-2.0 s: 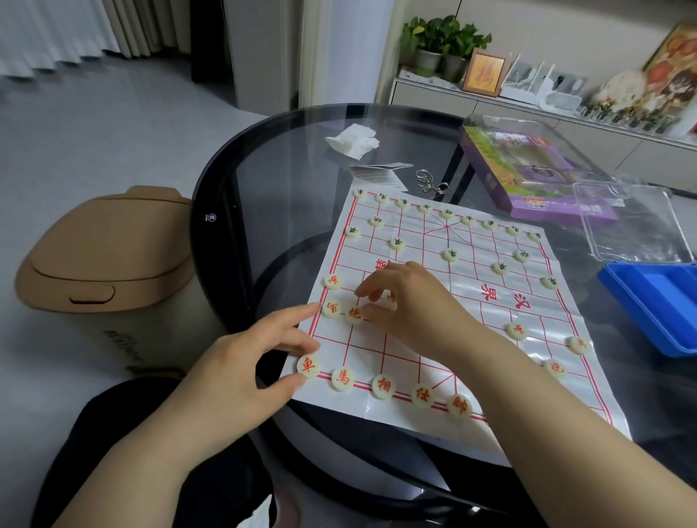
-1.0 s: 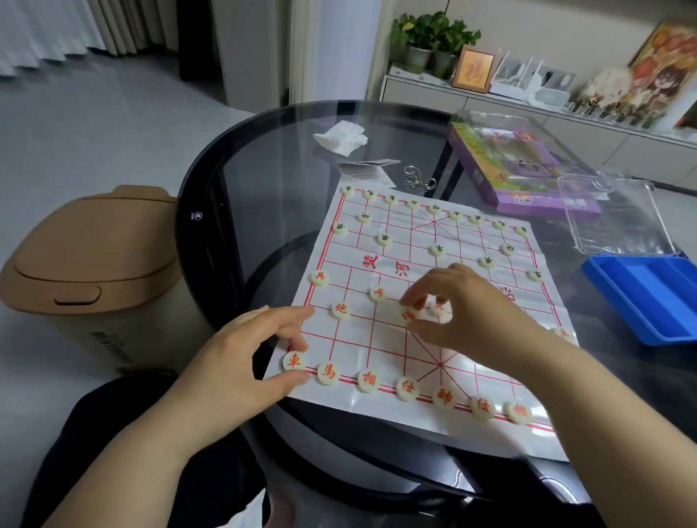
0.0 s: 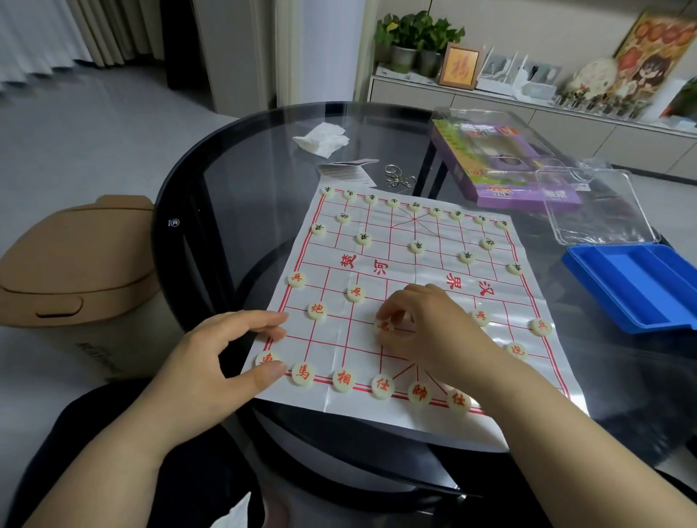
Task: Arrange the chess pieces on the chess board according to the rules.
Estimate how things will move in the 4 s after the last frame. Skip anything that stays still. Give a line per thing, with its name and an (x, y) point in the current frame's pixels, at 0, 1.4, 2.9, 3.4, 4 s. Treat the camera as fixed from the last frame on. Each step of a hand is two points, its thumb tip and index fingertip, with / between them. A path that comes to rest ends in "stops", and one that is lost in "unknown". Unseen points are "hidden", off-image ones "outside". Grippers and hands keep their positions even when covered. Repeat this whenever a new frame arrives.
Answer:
round chess piece with red horse character: (383, 324) (555, 406) hidden hidden hidden
left hand: (282, 376)/(294, 305) (419, 406)/(401, 373) (287, 278)/(304, 269) (291, 288)/(289, 247) (284, 285)/(289, 251)
right hand: (371, 320)/(363, 303) (526, 400)/(519, 383) (387, 323)/(373, 297) (306, 303)/(299, 280) (372, 281)/(362, 255)

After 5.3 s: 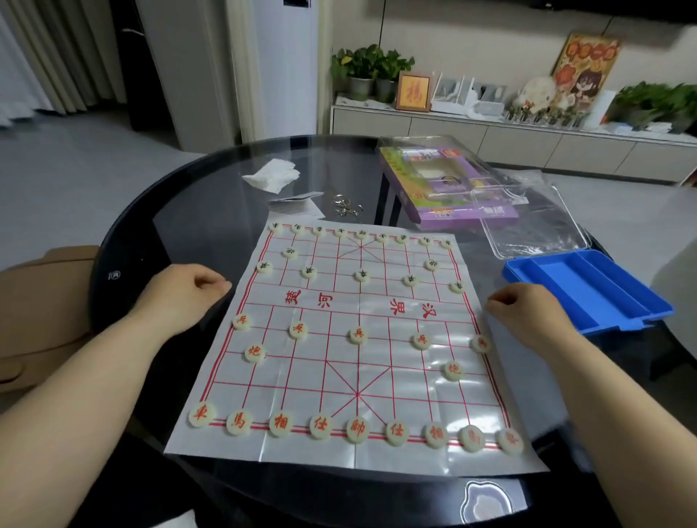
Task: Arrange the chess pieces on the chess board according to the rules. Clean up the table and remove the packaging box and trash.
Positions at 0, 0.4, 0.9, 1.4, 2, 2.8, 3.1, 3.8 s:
white chess board sheet with red grid: (360, 307) (360, 307) (345, 304) (337, 302) stops
blue plastic case with clear lid: (586, 291) (586, 291) (586, 291) (586, 291) (586, 291) (584, 290) (569, 294) (555, 297)
left hand: (229, 279)/(230, 279) (260, 264)/(251, 277) (243, 262)/(231, 278) (245, 251)/(240, 245) (244, 254)/(237, 250) (274, 252)/(281, 249) (312, 247)/(318, 247) (278, 188)/(265, 166)
right hand: (488, 300)/(486, 305) (472, 293)/(472, 299) (458, 285)/(457, 293) (448, 282)/(447, 285) (449, 281)/(447, 283) (562, 294)/(560, 286) (547, 299)/(542, 290) (384, 206)/(377, 197)

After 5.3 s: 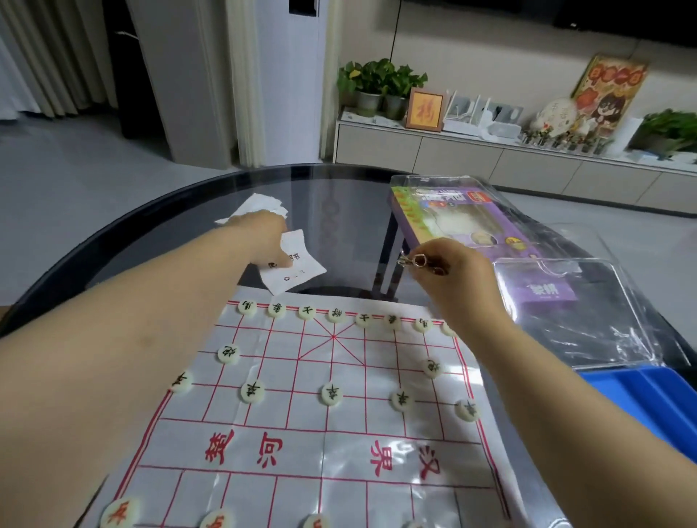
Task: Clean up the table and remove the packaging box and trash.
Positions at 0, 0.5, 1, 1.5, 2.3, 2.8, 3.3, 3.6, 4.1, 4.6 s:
white instruction leaflet: (292, 263) (378, 263) (525, 331) outside (681, 493) (683, 494) outside stops
metal puzzle rings: (415, 260) (621, 426) (628, 460) (633, 503) stops
blue plastic case with clear lid: (648, 408) (648, 408) (648, 408) (626, 445) (637, 468) (631, 465) outside (678, 489) (665, 471) (639, 470)
left hand: (292, 259)/(279, 239) (365, 235)/(371, 239) (493, 299)/(505, 299) (666, 415)/(652, 357) (536, 331)/(518, 301) (501, 322)/(462, 274) (609, 380)/(619, 362) outside/(645, 476) (651, 493)/(606, 382) (634, 484)/(557, 389)
right hand: (414, 262)/(404, 252) (606, 424)/(592, 412) (628, 463)/(582, 426) outside (663, 459)/(611, 422) (657, 465)/(609, 431) outside outside outside outside

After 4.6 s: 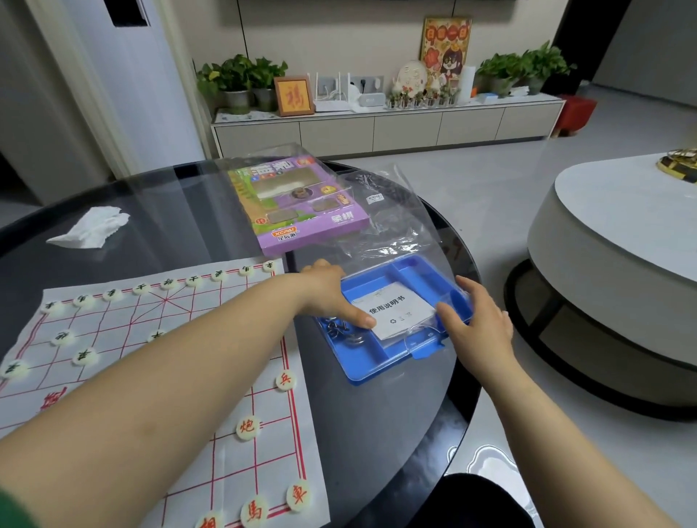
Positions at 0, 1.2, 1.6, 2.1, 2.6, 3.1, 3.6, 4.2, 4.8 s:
white instruction leaflet: (393, 311) (306, 282) (308, 287) (329, 265) (377, 254) (379, 248) (402, 225) (267, 263) (205, 301)
metal puzzle rings: (341, 330) (326, 349) (329, 352) (346, 328) (381, 311) (383, 303) (427, 297) (285, 339) (220, 386)
blue plastic case with clear lid: (392, 316) (297, 289) (300, 291) (327, 271) (373, 262) (378, 256) (400, 228) (273, 271) (216, 312)
clear plastic packaging tray: (289, 186) (289, 186) (289, 186) (289, 186) (283, 185) (275, 175) (268, 244) (227, 342) (241, 345)
left hand: (374, 322)/(345, 284) (266, 282)/(271, 282) (262, 272)/(272, 269) (283, 250)/(297, 262) (261, 195)/(233, 214) (231, 179)/(229, 180) (196, 276)/(185, 256) (136, 407)/(135, 362) (168, 366)/(184, 357)
right hand: (438, 301)/(451, 273) (344, 263)/(309, 271) (339, 274)/(320, 284) (357, 277)/(350, 258) (401, 263)/(398, 246) (406, 258)/(403, 241) (442, 244)/(432, 240) (321, 257)/(317, 233) (272, 293)/(297, 234)

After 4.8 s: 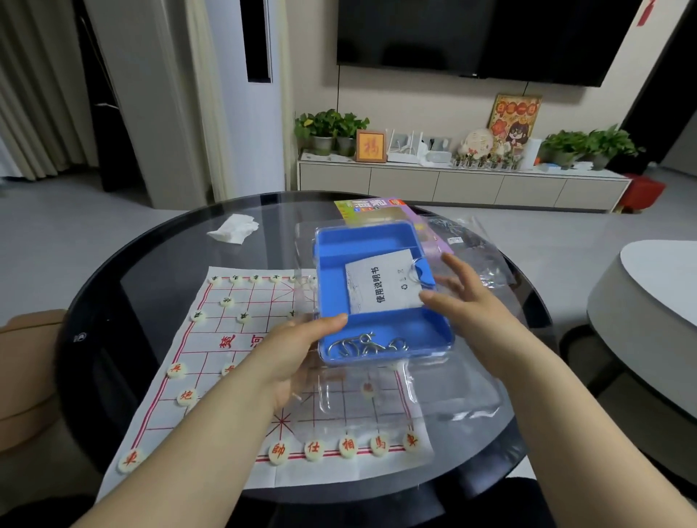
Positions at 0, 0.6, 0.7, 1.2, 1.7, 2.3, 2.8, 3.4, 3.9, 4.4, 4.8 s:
white instruction leaflet: (383, 282) (409, 318) (398, 303) (366, 254) (443, 254) (509, 260) (512, 258) (559, 291) (598, 393) (616, 417) (568, 382)
metal puzzle rings: (367, 346) (379, 387) (379, 370) (384, 298) (461, 296) (523, 296) (527, 294) (585, 339) (633, 454) (668, 485) (607, 440)
blue plastic case with clear lid: (381, 292) (401, 324) (395, 312) (365, 264) (445, 261) (514, 268) (518, 264) (567, 302) (604, 405) (620, 428) (571, 393)
clear plastic packaging tray: (392, 318) (411, 353) (404, 339) (382, 284) (467, 278) (530, 278) (533, 274) (593, 320) (667, 447) outside (627, 428)
purple chess packaging box: (387, 216) (387, 216) (387, 216) (387, 216) (387, 216) (431, 220) (428, 210) (536, 217) (600, 311) (596, 313) (584, 305)
left hand: (354, 319)/(354, 319) (364, 357)/(368, 344) (361, 343)/(361, 336) (359, 289)/(363, 291) (412, 272)/(414, 296) (387, 266)/(393, 243) (377, 217)/(383, 211) (440, 212)/(456, 197) (474, 298)/(459, 307) (472, 299)/(462, 316) (459, 307)/(454, 315)
right hand: (418, 287)/(430, 252) (429, 277)/(430, 289) (428, 291)/(417, 294) (543, 305)/(464, 291) (482, 297)/(478, 291) (544, 304)/(550, 306) (550, 302)/(555, 305) (615, 350)/(639, 364) (683, 451)/(690, 477) outside (640, 449)/(656, 457)

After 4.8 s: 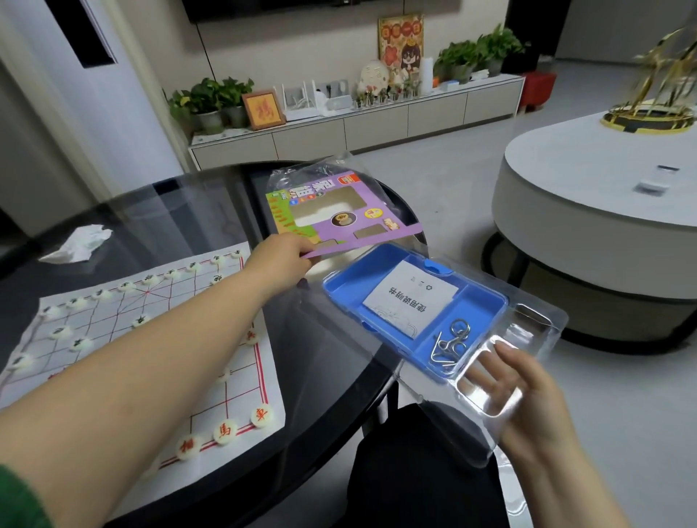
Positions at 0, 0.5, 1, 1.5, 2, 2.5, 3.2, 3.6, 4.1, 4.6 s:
white instruction leaflet: (409, 298) (413, 291) (389, 259) (351, 223) hidden hidden hidden hidden hidden hidden
metal puzzle rings: (451, 343) (445, 336) (408, 295) hidden hidden hidden hidden hidden hidden hidden
blue plastic case with clear lid: (414, 308) (418, 302) (399, 269) (354, 234) (330, 217) hidden hidden hidden hidden hidden
clear plastic packaging tray: (436, 331) (438, 324) (427, 291) (382, 284) (342, 218) hidden hidden hidden hidden hidden
purple chess packaging box: (338, 216) (337, 218) (340, 215) (336, 218) (308, 186) (244, 76) (264, 131) (250, 116) stops
left hand: (312, 254)/(313, 265) (308, 265)/(318, 256) (327, 257)/(331, 263) (317, 257)/(327, 245) (264, 187)/(276, 189) (187, 24)/outside (224, 69)/(188, 35) (218, 62)/(228, 69) outside/(185, 41) (210, 62)/(218, 46)
right hand: (482, 340)/(488, 345) (470, 338)/(465, 320) (433, 290)/(427, 280) (414, 284)/(428, 302) (374, 228)/(392, 182) (348, 71)/(357, 31) (357, 60)/(378, 31) (368, 43)/(364, 55) (376, 4)/(393, 15) (372, 41)/(363, 38)

